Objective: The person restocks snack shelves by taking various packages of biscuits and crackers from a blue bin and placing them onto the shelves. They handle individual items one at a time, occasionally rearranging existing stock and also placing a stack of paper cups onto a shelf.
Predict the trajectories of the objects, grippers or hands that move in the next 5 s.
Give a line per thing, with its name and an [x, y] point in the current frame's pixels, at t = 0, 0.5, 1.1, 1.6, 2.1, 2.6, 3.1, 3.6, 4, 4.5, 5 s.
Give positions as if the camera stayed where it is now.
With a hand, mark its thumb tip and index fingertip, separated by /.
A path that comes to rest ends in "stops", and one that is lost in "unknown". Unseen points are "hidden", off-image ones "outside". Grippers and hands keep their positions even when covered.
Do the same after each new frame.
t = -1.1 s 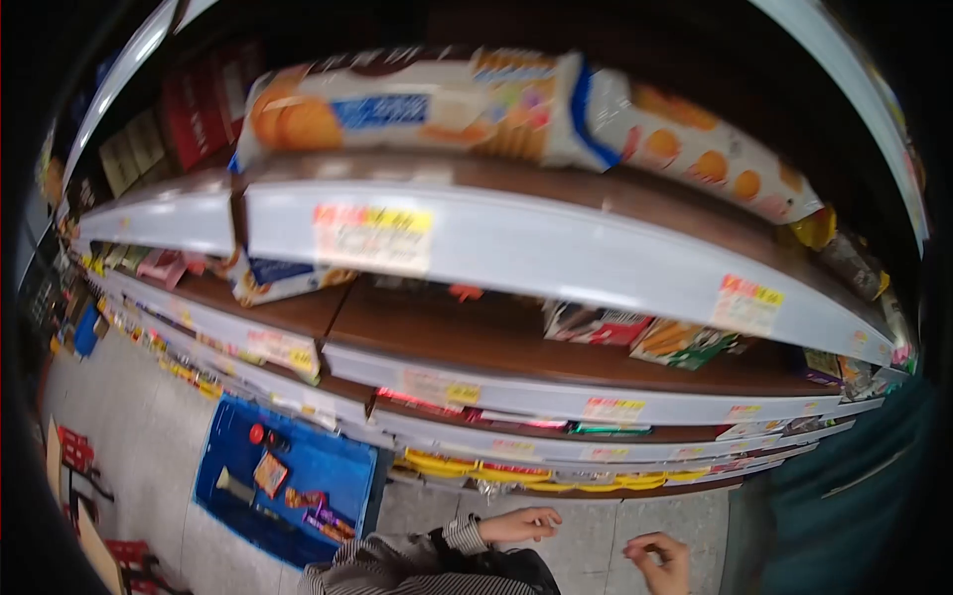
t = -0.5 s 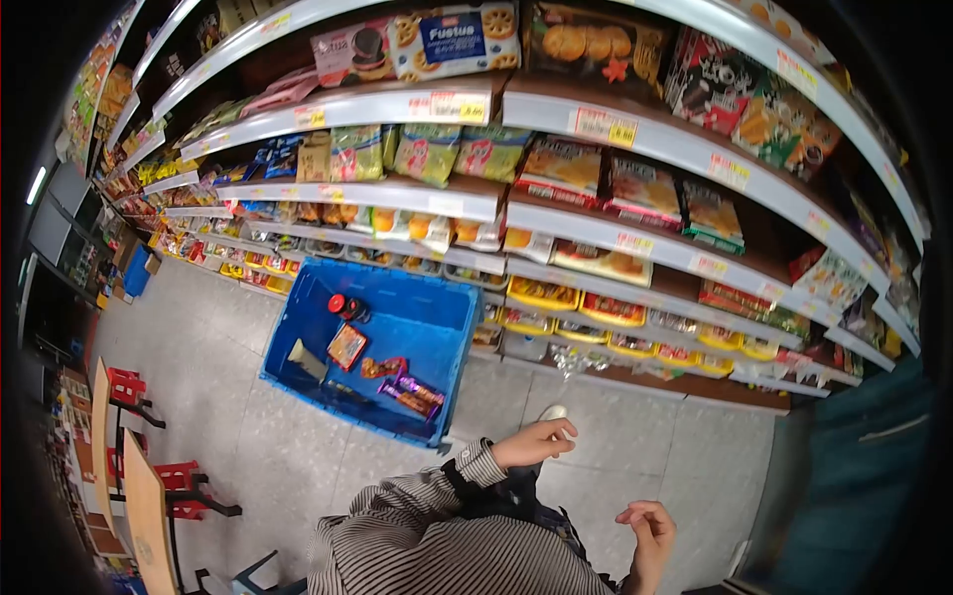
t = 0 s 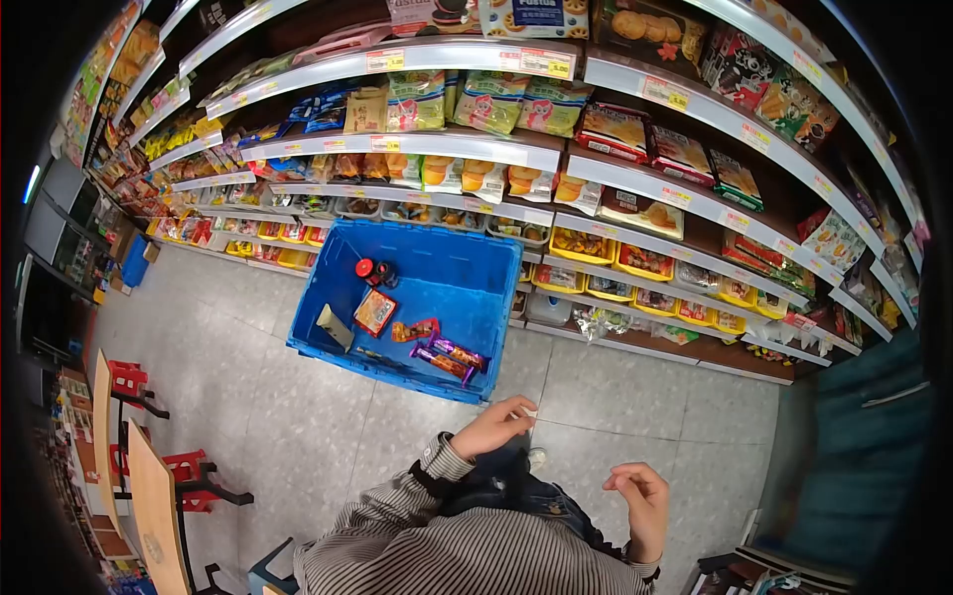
purple and orange cookie pack: [444, 364] [444, 364] [444, 364] [456, 358] [518, 299] [759, 476] [831, 473] [896, 356] hidden hidden hidden
purple and orange cookie pack: [460, 354] [460, 354] [460, 354] [459, 338] [510, 275] [762, 451] [833, 416] [831, 353] [828, 330] [812, 311] [822, 300]
left hand: [530, 423]/[537, 411] [429, 343]/[428, 329] [436, 370]/[449, 360] [450, 351]/[456, 345] [509, 325]/[515, 282] [722, 490]/[741, 465] [832, 420]/[825, 425] [832, 367]/[835, 359] [834, 342]/[830, 321] [818, 316]/[812, 305] [825, 305]/[827, 279]
right hand: [620, 477]/[616, 472] [487, 404]/[484, 396] [464, 438]/[465, 430] [508, 480]/[506, 474] [636, 532]/[638, 520] [746, 473]/[751, 468] [836, 481]/[833, 477] [902, 375]/[900, 364] unknown

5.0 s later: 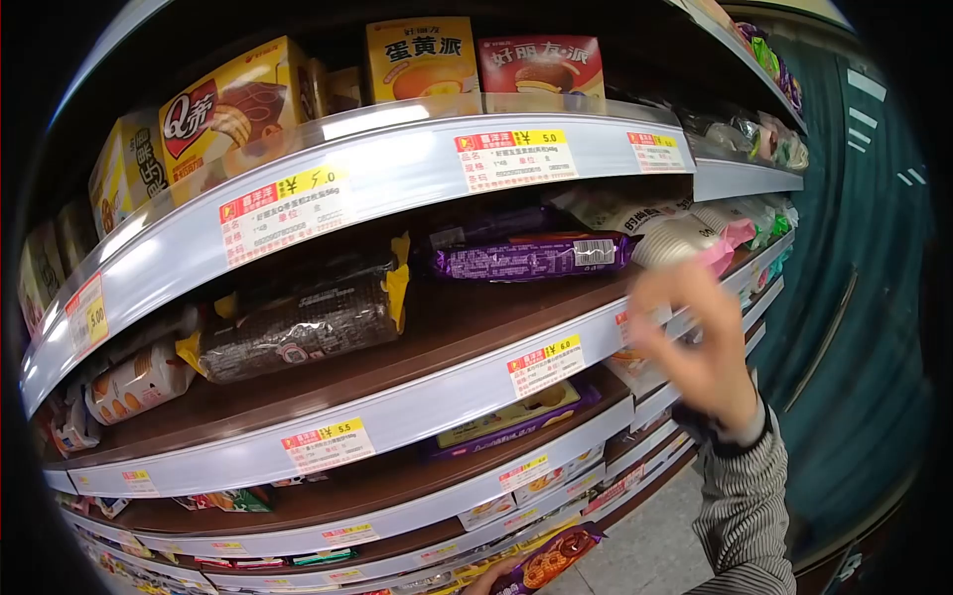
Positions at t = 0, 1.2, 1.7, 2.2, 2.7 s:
purple and orange cookie pack: [548, 561] [522, 267] [541, 255] [561, 230] hidden
left hand: outside/[514, 563] outside outside outside outside
right hand: [637, 345]/[636, 310] [585, 266]/[566, 239] [616, 279]/[594, 243] outside outside

